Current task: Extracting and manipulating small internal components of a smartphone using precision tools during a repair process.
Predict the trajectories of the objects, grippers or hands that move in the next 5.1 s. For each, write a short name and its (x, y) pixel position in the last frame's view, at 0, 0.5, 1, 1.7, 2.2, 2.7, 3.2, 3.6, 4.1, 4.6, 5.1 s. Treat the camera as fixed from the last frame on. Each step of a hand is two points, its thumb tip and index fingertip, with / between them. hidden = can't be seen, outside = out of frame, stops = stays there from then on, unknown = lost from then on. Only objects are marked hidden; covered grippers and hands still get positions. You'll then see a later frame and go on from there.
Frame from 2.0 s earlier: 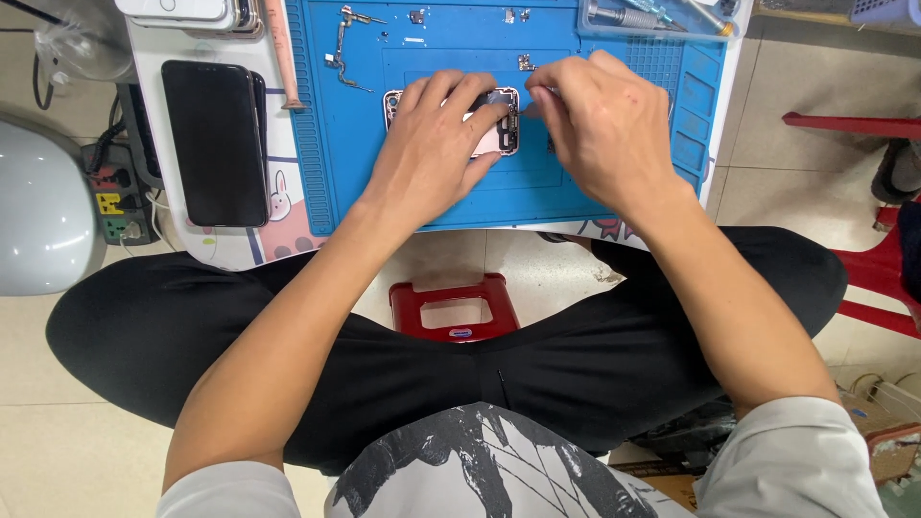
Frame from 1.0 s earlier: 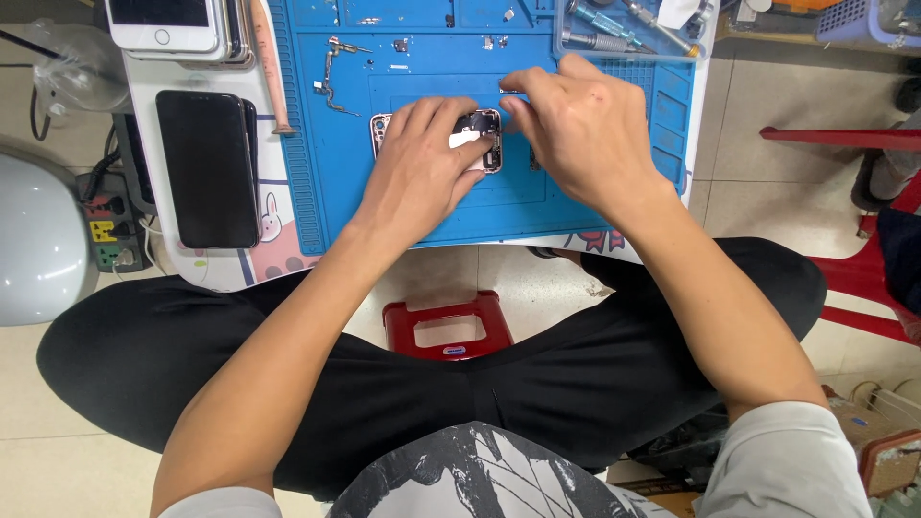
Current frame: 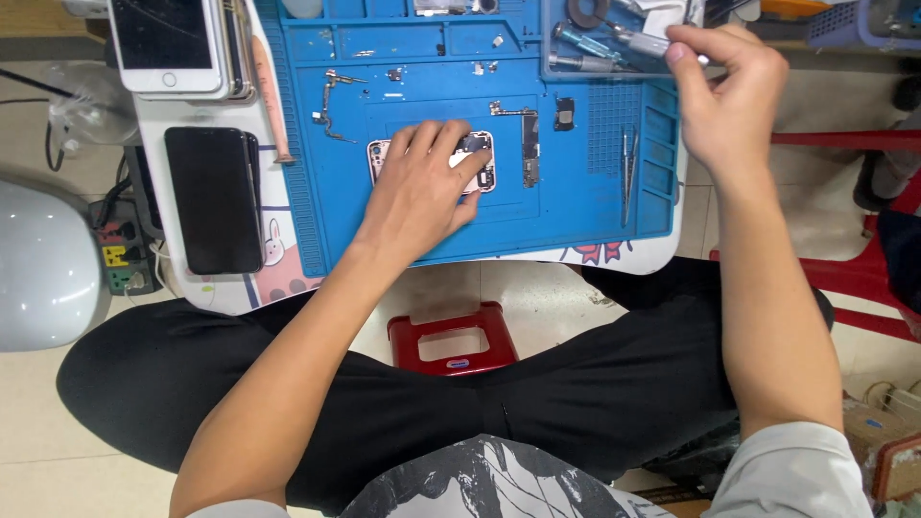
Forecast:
silver precision screwdriver: (651, 46) (630, 45) stops
curved metal tweezers: (627, 176) (627, 176) (627, 176) (629, 169) (641, 185) (653, 222) (540, 241) (540, 234) (543, 236) (544, 239) (597, 231)
left hand: (472, 188)/(485, 154) (475, 190)/(479, 156) (477, 189)/(477, 142) (483, 190)/(483, 138) (483, 190)/(480, 135) (511, 207)/(484, 197) (493, 228)/(474, 241) (502, 219)/(480, 234) (497, 215)/(485, 235) (497, 212)/(485, 234) (493, 207)/(462, 219)
right hand: (677, 45)/(666, 32) (651, 61)/(648, 45) (646, 102)/(659, 100) (623, 177)/(637, 174) (646, 171)/(643, 145) (624, 190)/(617, 180) (497, 251)/(520, 216) (493, 255)/(518, 211) (489, 248)/(516, 207) (486, 232)/(518, 205) (578, 208)/(561, 171)

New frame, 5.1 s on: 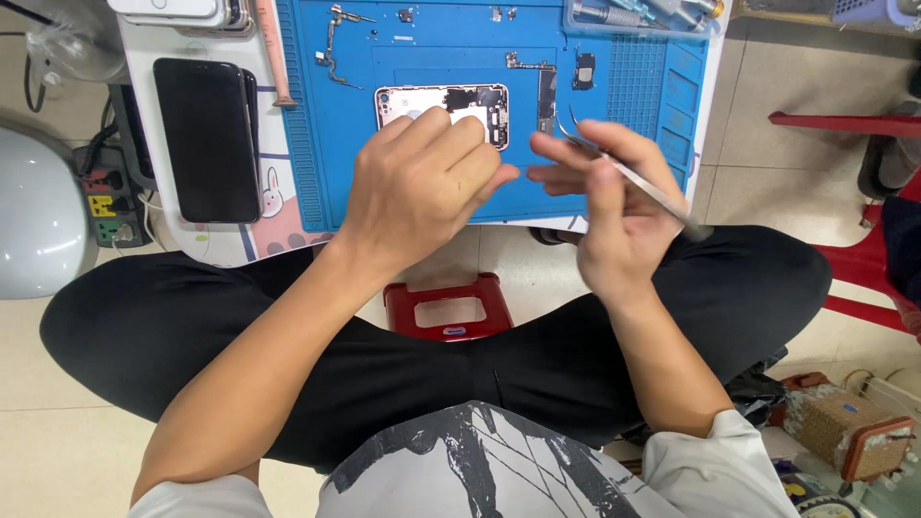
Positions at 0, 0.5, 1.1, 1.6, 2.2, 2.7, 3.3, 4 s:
curved metal tweezers: (633, 177) (533, 218) (492, 216) (491, 217) (573, 170) (552, 161) (549, 163) (561, 161)
left hand: (510, 158)/(474, 172) (481, 102)/(463, 111) (457, 91)/(444, 105) (428, 80)/(416, 100) (476, 133)/(479, 107) (486, 143)/(489, 100) (488, 141)/(491, 96) (487, 137)/(490, 107)
right hand: (601, 163)/(583, 124) (493, 216)/(496, 206) (460, 213)/(459, 207) (459, 214)/(458, 208) (538, 150)/(537, 158) (526, 139)/(528, 148) (521, 145)/(523, 147) (529, 142)/(529, 145)

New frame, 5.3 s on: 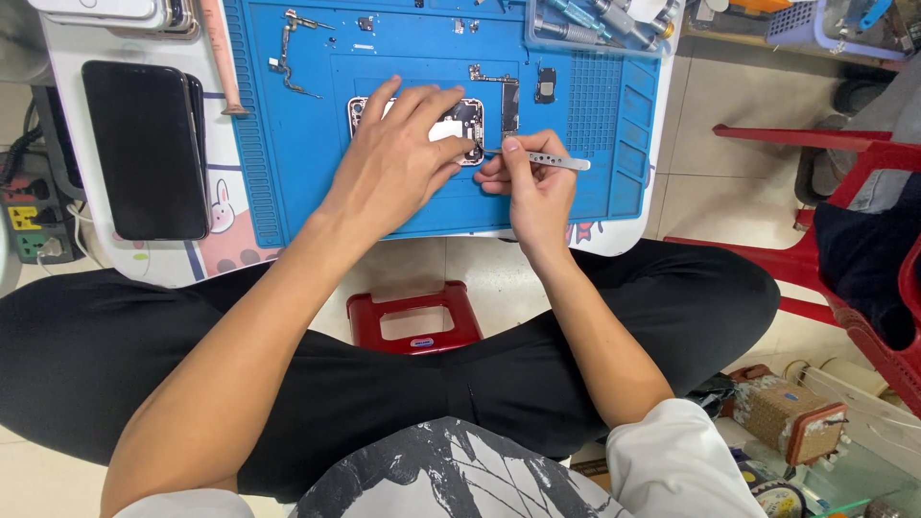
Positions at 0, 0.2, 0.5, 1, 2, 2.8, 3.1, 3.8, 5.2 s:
curved metal tweezers: (540, 158) (539, 158) (539, 159) (540, 162) (535, 162) (535, 162) (534, 162) (553, 164) (497, 205)
left hand: (457, 158)/(464, 147) (456, 158)/(464, 144) (455, 160)/(466, 143) (455, 158)/(464, 141) (457, 156)/(463, 143) (457, 157)/(464, 139) (456, 155)/(464, 144) (455, 162)/(470, 125) (438, 111)/(432, 111)
right hand: (508, 138)/(508, 149) (508, 140)/(508, 150) (509, 139)/(509, 150) (513, 142)/(511, 152) (507, 143)/(507, 154) (507, 143)/(508, 153) (507, 143)/(508, 153) (516, 157)/(524, 148) (463, 201)/(464, 200)

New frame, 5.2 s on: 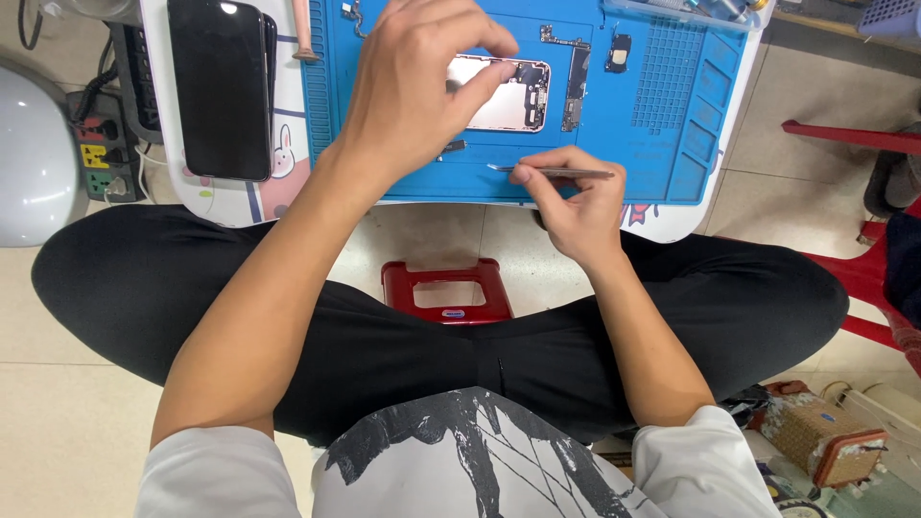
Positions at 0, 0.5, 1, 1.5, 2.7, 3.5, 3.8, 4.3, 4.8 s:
curved metal tweezers: (555, 173) (606, 138) (646, 143) (621, 184) (598, 131) stops
left hand: (510, 63)/(505, 63) (536, 135)/(538, 125) (552, 117)/(543, 117) (558, 130)/(550, 126) (517, 136)/(522, 108) (520, 127)/(526, 108) stops
right hand: (520, 165)/(521, 165) (576, 127)/(570, 134) (605, 133)/(611, 132) (570, 157)/(582, 158) (572, 113)/(570, 119) stops

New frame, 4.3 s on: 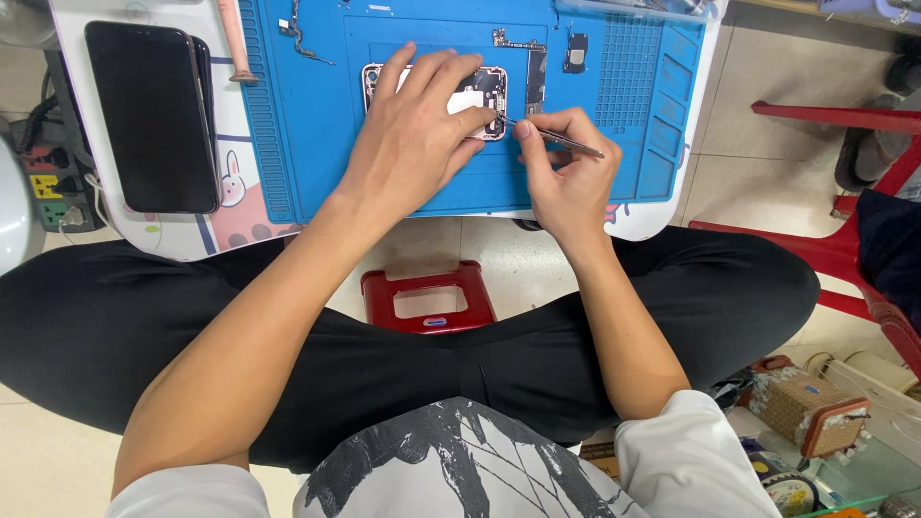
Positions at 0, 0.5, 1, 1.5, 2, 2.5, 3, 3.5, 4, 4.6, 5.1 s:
curved metal tweezers: (555, 137) (554, 138) (554, 141) (586, 140) (599, 130) (594, 132) (599, 124) (596, 125) (590, 127) (586, 129) (582, 130)
right hand: (525, 121)/(527, 128) (526, 122)/(528, 130) (521, 124)/(524, 130) (526, 123)/(525, 129) (541, 111)/(543, 121) stops

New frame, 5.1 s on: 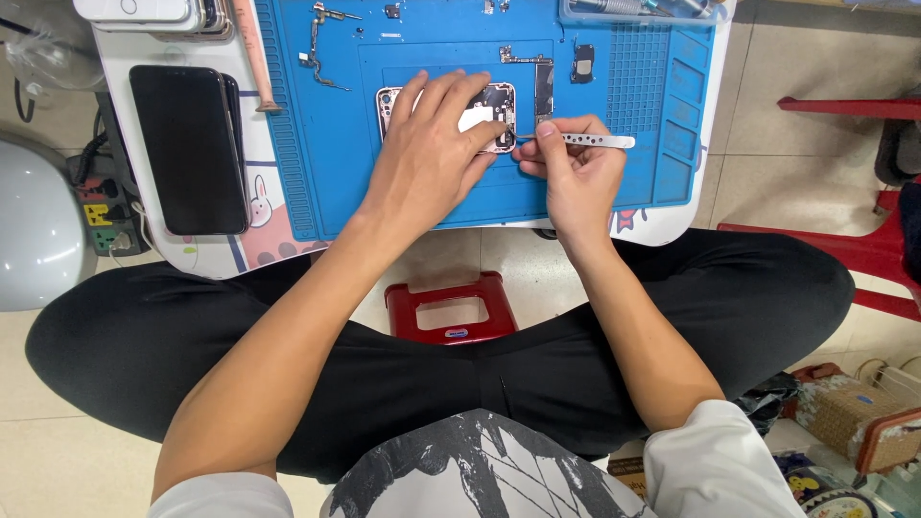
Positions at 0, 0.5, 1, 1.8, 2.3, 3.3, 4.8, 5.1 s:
silver precision screwdriver: outside outside outside outside outside (588, 102) (546, 113) (531, 121)
curved metal tweezers: (576, 140) (575, 141) (680, 112) (660, 96) (649, 99) stops
right hand: (544, 123)/(544, 128) (542, 123)/(543, 128) (651, 83)/(661, 54) (654, 109)/(664, 89) outside (561, 105)/(563, 107) (529, 120)/(529, 110) (512, 120)/(522, 115)

